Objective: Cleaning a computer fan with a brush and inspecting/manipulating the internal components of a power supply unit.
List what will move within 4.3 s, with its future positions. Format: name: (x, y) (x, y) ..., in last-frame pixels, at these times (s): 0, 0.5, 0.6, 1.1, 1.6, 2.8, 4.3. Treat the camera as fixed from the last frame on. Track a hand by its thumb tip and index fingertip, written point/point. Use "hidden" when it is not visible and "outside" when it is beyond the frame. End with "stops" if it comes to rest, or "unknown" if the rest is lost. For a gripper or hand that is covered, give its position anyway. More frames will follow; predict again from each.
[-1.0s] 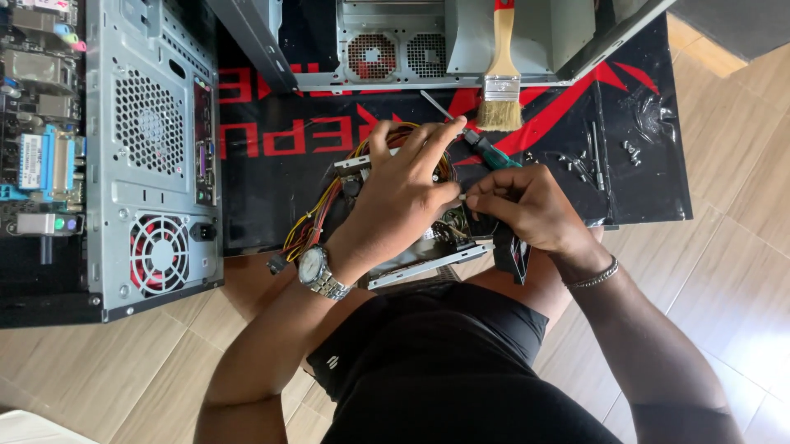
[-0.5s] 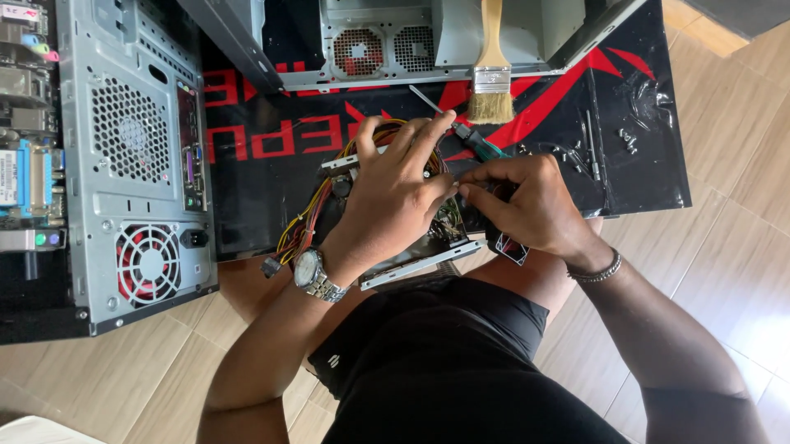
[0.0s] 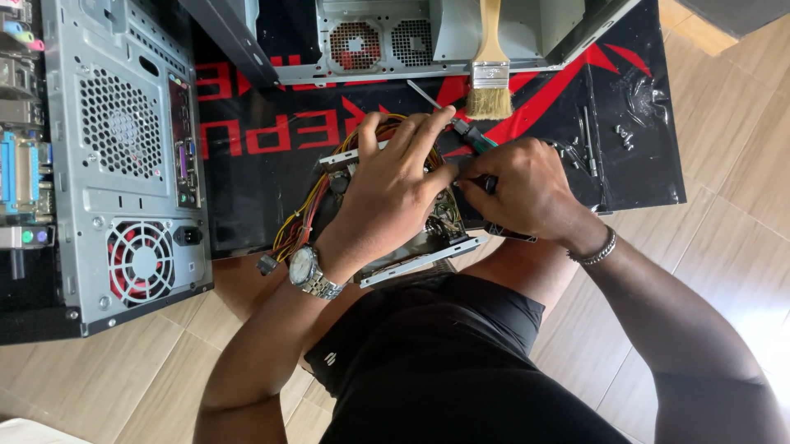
left hand: (429, 170)/(437, 176) (433, 167)/(421, 184) (430, 165)/(419, 181) (430, 171)/(418, 186) (423, 169)/(421, 177) (390, 191)/(403, 203) (432, 179)/(433, 184)
right hand: (469, 183)/(465, 180) (457, 185)/(460, 185) (455, 184)/(458, 184) (455, 184)/(471, 190) (454, 183)/(457, 186) (447, 185)/(469, 179) (468, 171)/(462, 180)

